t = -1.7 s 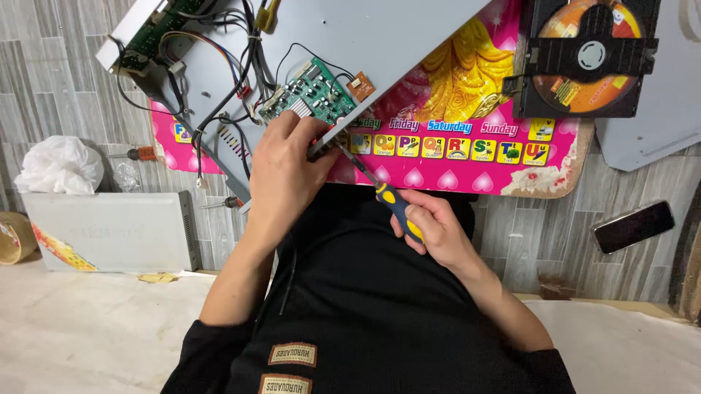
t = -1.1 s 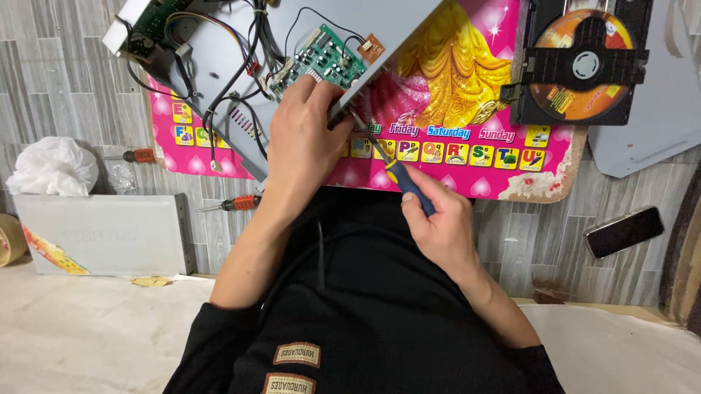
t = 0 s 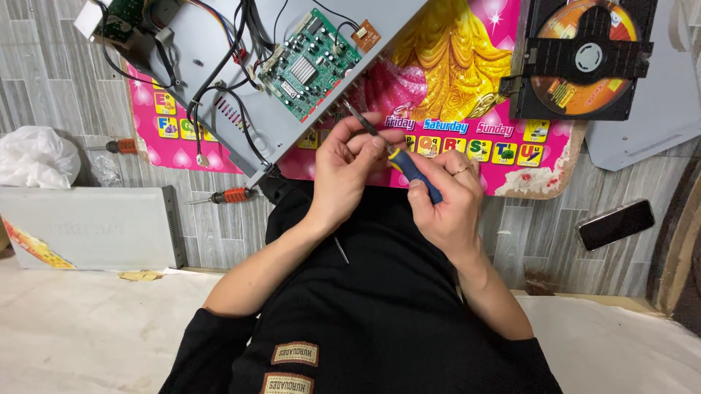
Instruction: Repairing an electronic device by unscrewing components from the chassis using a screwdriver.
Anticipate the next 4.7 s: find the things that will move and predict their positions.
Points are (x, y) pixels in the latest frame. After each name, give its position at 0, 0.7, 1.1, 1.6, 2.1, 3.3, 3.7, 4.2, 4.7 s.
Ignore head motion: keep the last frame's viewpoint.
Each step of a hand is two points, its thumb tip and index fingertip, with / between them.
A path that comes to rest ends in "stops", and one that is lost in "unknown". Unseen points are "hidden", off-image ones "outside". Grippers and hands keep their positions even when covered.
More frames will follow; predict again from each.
blue and yellow screwdriver: (398, 156) (397, 157) (401, 157) (403, 157) (391, 154) (382, 155) (383, 159) (378, 160) (377, 158)
left hand: (378, 139)/(377, 117) (380, 135)/(382, 109) (382, 132)/(384, 110) (378, 130)/(382, 104) (368, 129)/(377, 108) (364, 121)/(378, 95) (364, 128)/(374, 106) (367, 128)/(370, 90) (361, 130)/(363, 93)
right hand: (414, 177)/(405, 153) (408, 176)/(406, 149) (415, 173)/(410, 149) (402, 177)/(427, 146) (399, 189)/(418, 170) (396, 198)/(399, 180) (406, 208)/(407, 173) (406, 201)/(402, 172) (407, 219)/(423, 164)

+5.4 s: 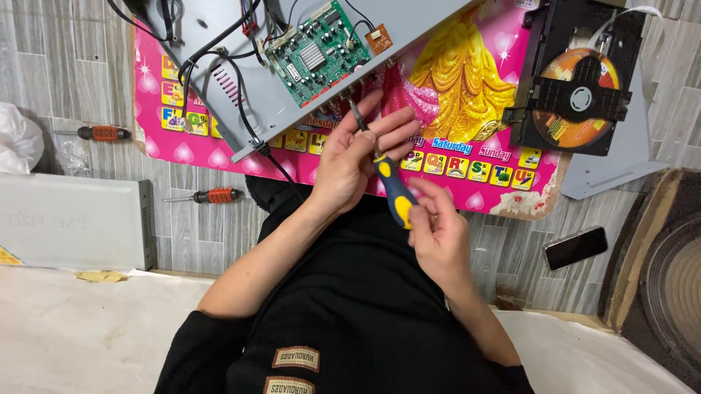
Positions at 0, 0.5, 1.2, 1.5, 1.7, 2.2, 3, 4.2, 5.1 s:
blue and yellow screwdriver: (384, 167) (392, 162) (377, 168) (387, 169) (383, 170) (387, 169) (395, 171) (442, 168) outside
left hand: (375, 133)/(377, 92) (386, 139)/(385, 96) (369, 135)/(371, 89) (378, 134)/(373, 101) (372, 134)/(371, 87) (374, 134)/(375, 95) (365, 126)/(361, 104) (414, 176)/(419, 181) (403, 168)/(417, 153)
right hand: (414, 207)/(410, 182) (428, 215)/(430, 172) (406, 213)/(401, 185) (387, 226)/(424, 189) (419, 209)/(409, 183) (398, 229)/(441, 172) (400, 209)/(416, 187) (422, 179)/(426, 165) outside

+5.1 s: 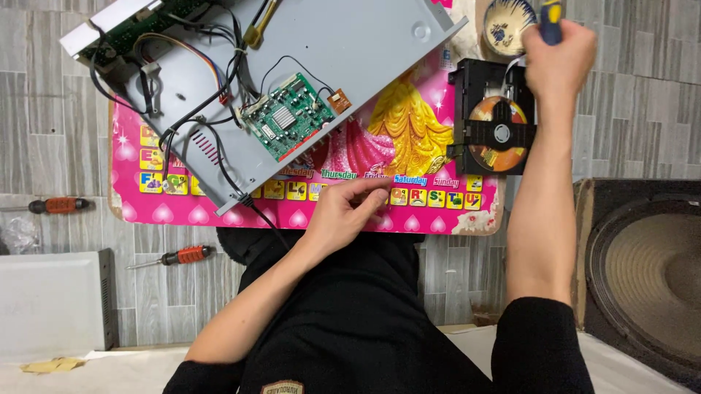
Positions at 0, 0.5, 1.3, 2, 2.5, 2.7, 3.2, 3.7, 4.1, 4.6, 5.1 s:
blue and yellow screwdriver: (551, 13) (401, 188) (382, 181) (381, 183) (380, 180) (380, 182) (379, 185) (379, 182) stops
left hand: (382, 197)/(390, 183) (373, 158)/(381, 140) (353, 148)/(351, 127) (356, 148)/(356, 126) (364, 148)/(367, 131) (363, 150)/(370, 128) (363, 151)/(376, 132) (366, 152)/(376, 135) (373, 154)/(376, 134) (376, 160)/(372, 134) (371, 155)/(370, 124)
right hand: (535, 31)/(536, 40) (405, 207)/(408, 187) (403, 190)/(391, 184) (416, 202)/(395, 190) (405, 216)/(411, 179) (393, 214)/(396, 194) (412, 209)/(394, 197) (433, 205)/(401, 192) (385, 216)/(410, 195) (385, 214)/(415, 192) (409, 208)/(416, 189)

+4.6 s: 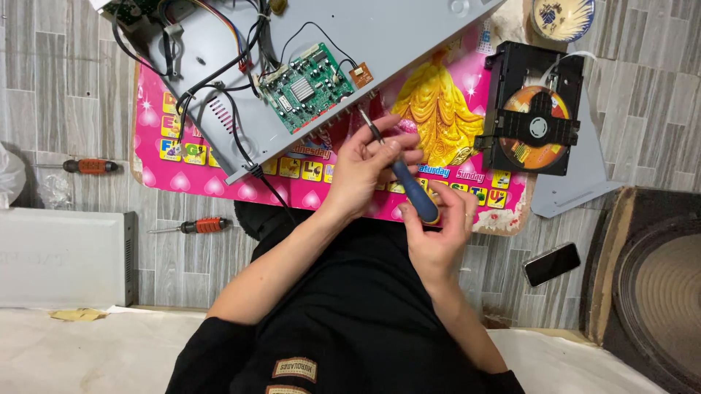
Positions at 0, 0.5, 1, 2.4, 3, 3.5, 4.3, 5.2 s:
blue and yellow screwdriver: (399, 166) (398, 167) (404, 165) (431, 162) (407, 164) (408, 163) (401, 165) (394, 172)
left hand: (392, 145)/(391, 118) (388, 139)/(390, 107) (348, 123)/(352, 89) (350, 122)/(351, 96) (350, 118)/(350, 95) stops
right hand: (397, 202)/(430, 181) (422, 198)/(431, 179) (430, 189)/(417, 170) (412, 172)/(422, 175) (411, 174)/(420, 169) (409, 172)/(420, 169) (394, 171)/(406, 155) (375, 146)/(387, 142)

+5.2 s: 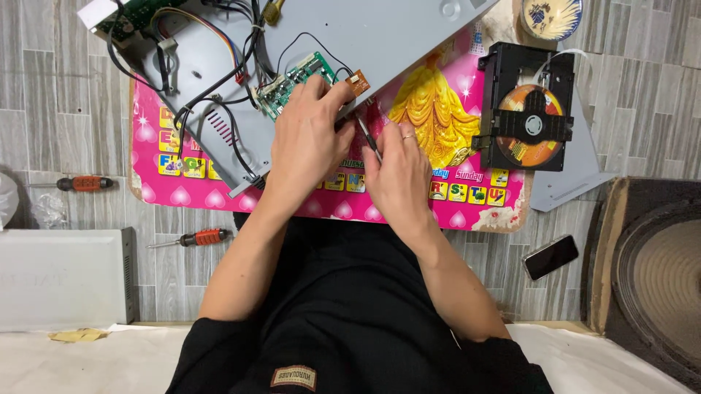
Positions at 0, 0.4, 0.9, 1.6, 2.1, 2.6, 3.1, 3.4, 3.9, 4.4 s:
blue and yellow screwdriver: (390, 175) (400, 164) (401, 167) (402, 168) (405, 169) (398, 170) (402, 167) (416, 174) (516, 118) (542, 123)
left hand: (343, 122)/(346, 103) (347, 125)/(348, 103) (347, 123)/(346, 103) (349, 122)/(347, 103) (348, 125)/(348, 104) (347, 127)/(350, 103) (335, 136)/(352, 103) (332, 138)/(352, 102) (334, 137)/(349, 102) (337, 134)/(348, 100)
right hand: (370, 150)/(381, 145) (367, 134)/(373, 137) (364, 132)/(363, 121) (365, 131)/(367, 132) (369, 126)/(369, 132) (360, 123)/(366, 127) (360, 127)/(371, 124) (377, 132)/(385, 122) (545, 24)/(550, 33) (584, 32)/(568, 30)

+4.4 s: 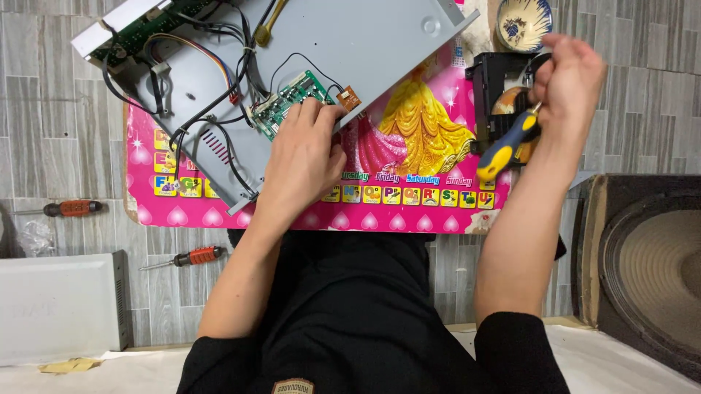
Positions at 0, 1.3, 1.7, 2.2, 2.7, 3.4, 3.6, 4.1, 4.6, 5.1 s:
blue and yellow screwdriver: (526, 124) (405, 202) (406, 201) (407, 204) (411, 204) (405, 164) (405, 159) (401, 161) (404, 170) (403, 178)
black disc drive with orange disc: (504, 109) (556, 153) (547, 160) (535, 145) (547, 143) stops
left hand: (330, 145)/(339, 112) (405, 214)/(415, 196) (405, 213)/(413, 195) (409, 215)/(416, 197) (411, 218)/(417, 198) (361, 132)/(341, 94) (370, 119)/(340, 96) (367, 122)/(336, 96) (347, 128)/(340, 99) (390, 184)/(371, 144)
right hand: (560, 37)/(545, 36) (582, 172)/(575, 173) (555, 187)/(547, 188) (567, 172)/(543, 171) (591, 216)/(580, 210) (406, 178)/(410, 156) (407, 173)/(410, 151) (404, 176)/(406, 153) (414, 182)/(409, 171) (392, 201)/(413, 174)

